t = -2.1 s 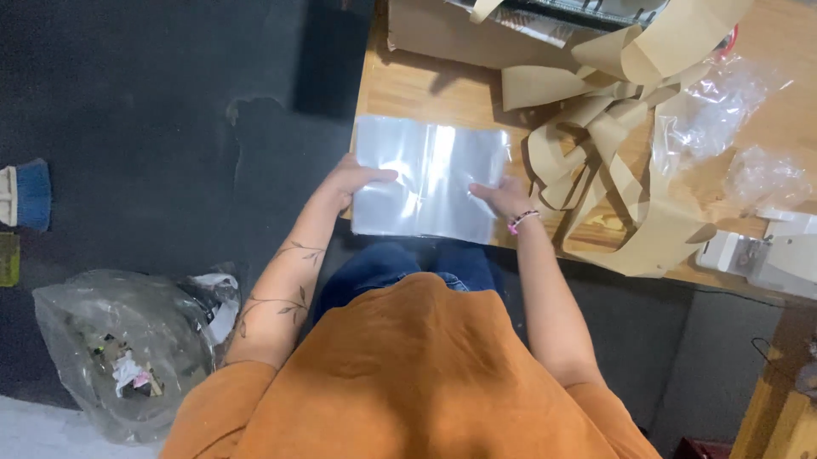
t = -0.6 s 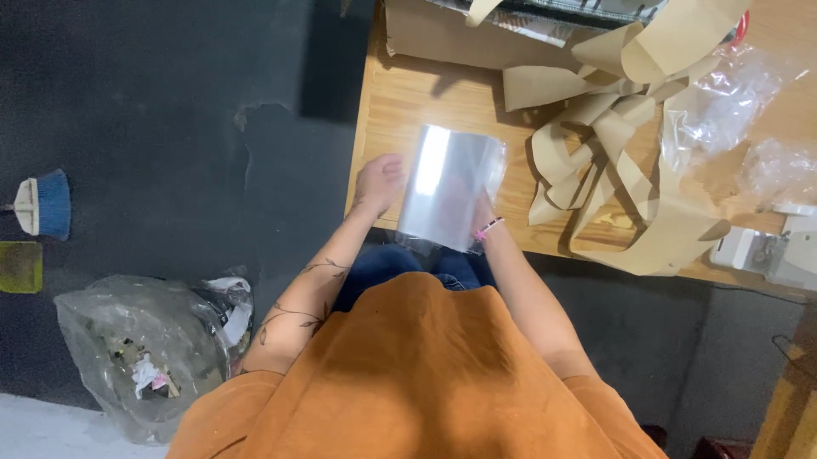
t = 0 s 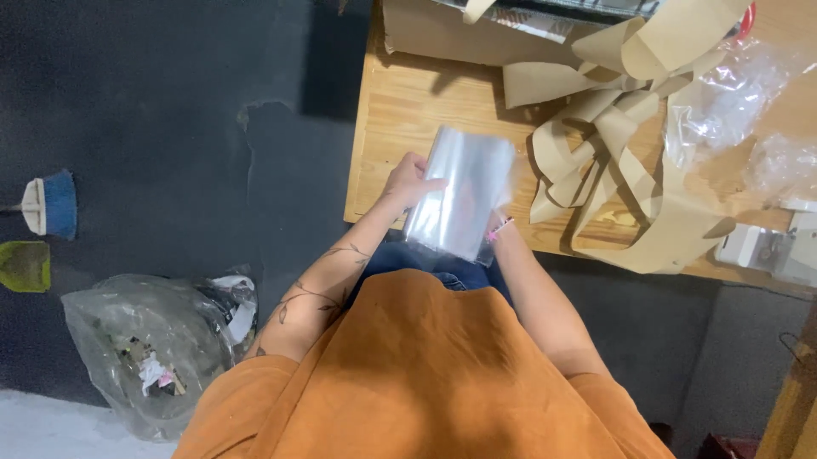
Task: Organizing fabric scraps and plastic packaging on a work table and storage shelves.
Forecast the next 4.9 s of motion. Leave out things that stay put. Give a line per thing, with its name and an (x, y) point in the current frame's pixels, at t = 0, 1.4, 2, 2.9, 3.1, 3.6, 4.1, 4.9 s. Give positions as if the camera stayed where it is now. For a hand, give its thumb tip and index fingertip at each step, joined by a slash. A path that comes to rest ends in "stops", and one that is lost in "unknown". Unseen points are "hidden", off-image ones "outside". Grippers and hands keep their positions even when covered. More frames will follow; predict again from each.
stack of clear plastic sleeves: (460, 191) (466, 133) (439, 144) (427, 184) (432, 189) (448, 128) (445, 122) (437, 135)
left hand: (446, 186)/(427, 171) (437, 151)/(430, 142) (427, 157)/(431, 135) (425, 173)/(419, 168) (428, 182)/(421, 172) (443, 141)/(433, 129) (436, 130)/(421, 130) (428, 163)/(420, 139)
right hand: (471, 216)/(460, 220) (473, 158)/(503, 130) (462, 156)/(478, 132) (438, 201)/(447, 186) (440, 208)/(451, 195) (460, 156)/(469, 145) (455, 153)/(467, 141) (469, 169)/(481, 154)

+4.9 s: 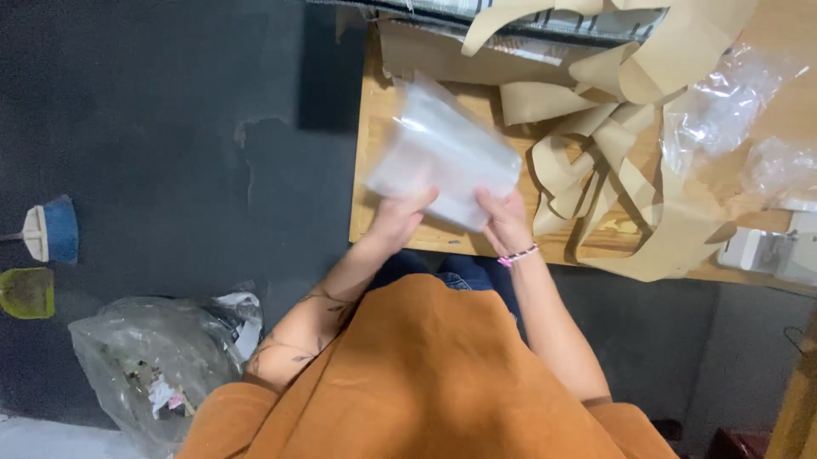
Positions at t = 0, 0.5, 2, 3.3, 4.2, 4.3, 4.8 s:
stack of clear plastic sleeves: (444, 156) (437, 208) (456, 193) (445, 194) stops
clear plastic outer bag: (717, 105) (717, 105) (772, 99) (730, 158) (449, 189) (451, 191) (439, 170)
left hand: (435, 181)/(426, 157) (408, 193)/(395, 188) (425, 170)/(406, 142) (636, 165)/(632, 151) (384, 173)/(381, 173) (385, 171)/(387, 176) (386, 176)/(403, 161)
right hand: (476, 184)/(486, 168) (463, 214)/(483, 193) (673, 164)/(693, 154) (752, 196)/(748, 201) (516, 186)/(509, 190) (518, 189)/(509, 188) (418, 222)/(449, 189)

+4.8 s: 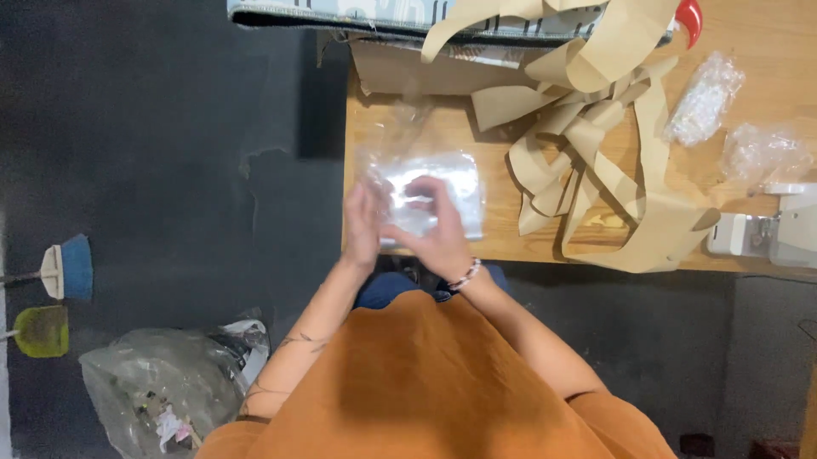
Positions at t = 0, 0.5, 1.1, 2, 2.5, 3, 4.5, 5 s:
stack of clear plastic sleeves: (431, 198) (431, 198) (431, 198) (431, 198) (431, 198) (424, 204) (452, 196) (519, 153)
clear plastic outer bag: (393, 159) (404, 196) (412, 245) (374, 285) (374, 284) (406, 270) (395, 256) (395, 221)
left hand: (350, 174)/(372, 165) (372, 189)/(366, 217) (381, 207)/(403, 205) (372, 231)/(370, 231) (375, 231)/(368, 227) (382, 227)/(385, 211) (372, 204)/(372, 191) (411, 188)/(418, 183)
right hand: (388, 219)/(414, 185) (433, 190)/(432, 193) (446, 215)/(438, 229) (426, 230)/(427, 239) (471, 207)/(491, 198) (459, 210)/(472, 211) (488, 208)/(496, 194) (547, 176)/(574, 153)

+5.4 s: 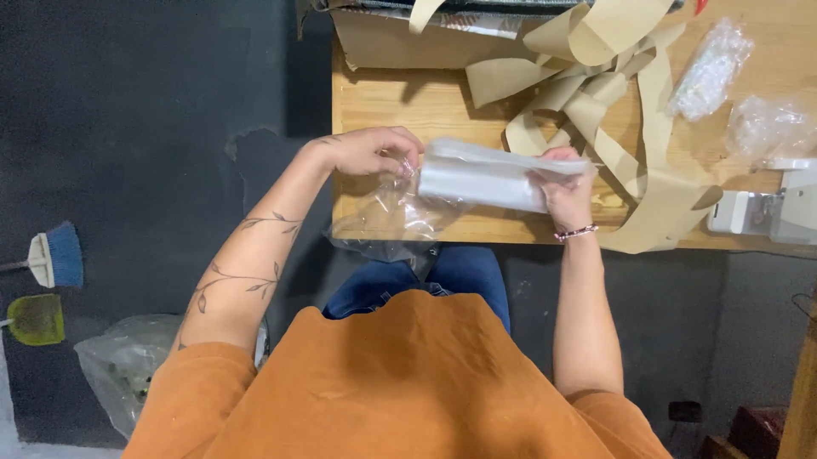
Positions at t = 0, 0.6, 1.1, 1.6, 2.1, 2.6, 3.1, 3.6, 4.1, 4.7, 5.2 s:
stack of clear plastic sleeves: (495, 176) (456, 203) (452, 173) (422, 158) (421, 171) (402, 184) (397, 179) (396, 182) (395, 169) (390, 169) (392, 157)
clear plastic outer bag: (389, 219) (375, 199) (411, 146) (418, 157) (422, 173) (407, 186) (404, 184) (401, 188) (410, 179) (401, 173) (405, 167)
left hand: (403, 177)/(414, 171) (434, 157)/(444, 151) (401, 157)/(337, 134) (458, 208)/(434, 189) (443, 226)/(436, 224) (409, 199)/(403, 195) (403, 193)/(402, 193) (399, 194)/(400, 191) (399, 187)/(395, 179) (396, 182)/(390, 177) (406, 170)/(384, 168)
right hand: (528, 170)/(543, 157) (485, 199)/(494, 195) (470, 195)/(488, 182) (454, 192)/(470, 176) (446, 195)/(459, 188) (430, 202)/(445, 190) (473, 202)/(447, 211) (473, 228)/(468, 222) (497, 183)/(487, 180) (468, 199)/(476, 184) (592, 154)/(593, 143)

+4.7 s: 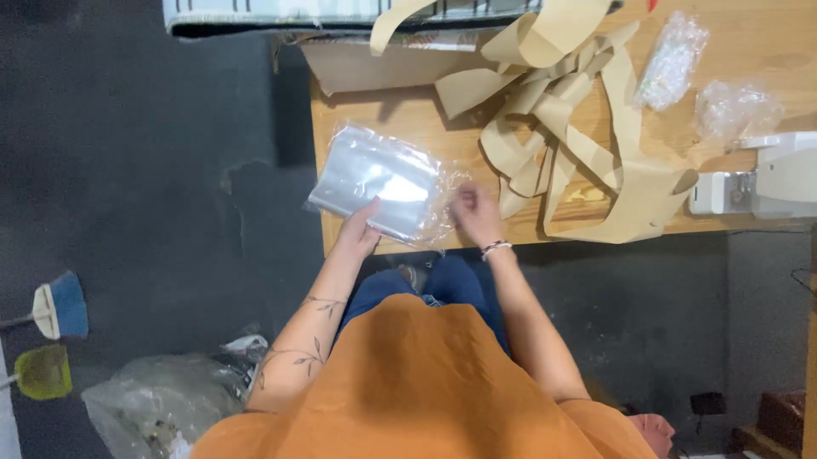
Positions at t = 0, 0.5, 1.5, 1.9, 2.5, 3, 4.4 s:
small clear packet of white printed labels: (671, 61) (671, 61) (689, 62) (616, 103) (517, 147) (414, 190) hidden
crumpled clear plastic wrapper: (737, 111) (737, 111) (737, 111) (737, 111) (699, 64) (496, 186) hidden
left hand: (382, 195)/(376, 191) (389, 181)/(369, 183) (606, 136)/(603, 116) (653, 115)/(620, 95) (534, 161)/(510, 155) (438, 195)/(393, 206) outside
right hand: (454, 204)/(460, 189) (566, 148)/(565, 138) (709, 86)/(699, 66) (648, 96)/(642, 76) (734, 69)/(739, 48) (504, 146)/(502, 160) outside

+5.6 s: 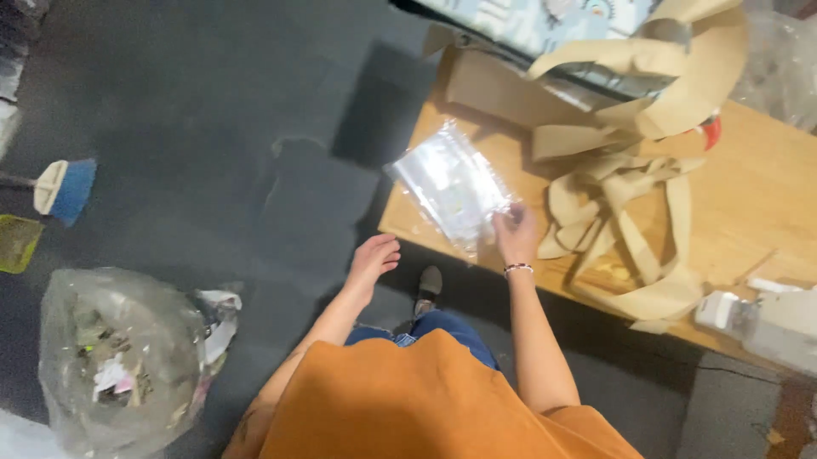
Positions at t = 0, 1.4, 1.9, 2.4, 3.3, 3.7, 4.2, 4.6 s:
stack of clear plastic sleeves: (447, 182) (454, 176) (450, 181) (450, 182) (447, 176) (444, 172) (439, 185) (431, 191)
clear plastic outer bag: (452, 191) (458, 187) (458, 193) (458, 190) (456, 186) (452, 182) (444, 193) (436, 203)
small clear packet of white printed labels: (462, 204) (471, 215) (460, 218) (461, 193) (456, 196) (492, 189) (477, 189) (460, 195)
left hand: (394, 243)/(392, 237) (445, 187)/(461, 189) (468, 221)/(453, 205) (468, 194)/(449, 172) (465, 204)/(439, 180) (497, 242)/(508, 220) (450, 201)/(433, 201) (435, 201)/(421, 203)
right hand: (495, 214)/(508, 206) (516, 172)/(514, 173) (519, 192)/(525, 167) (515, 211)/(512, 198) (505, 197)/(486, 192) (499, 197)/(505, 187) (472, 185)/(482, 177) (452, 192)/(465, 180)

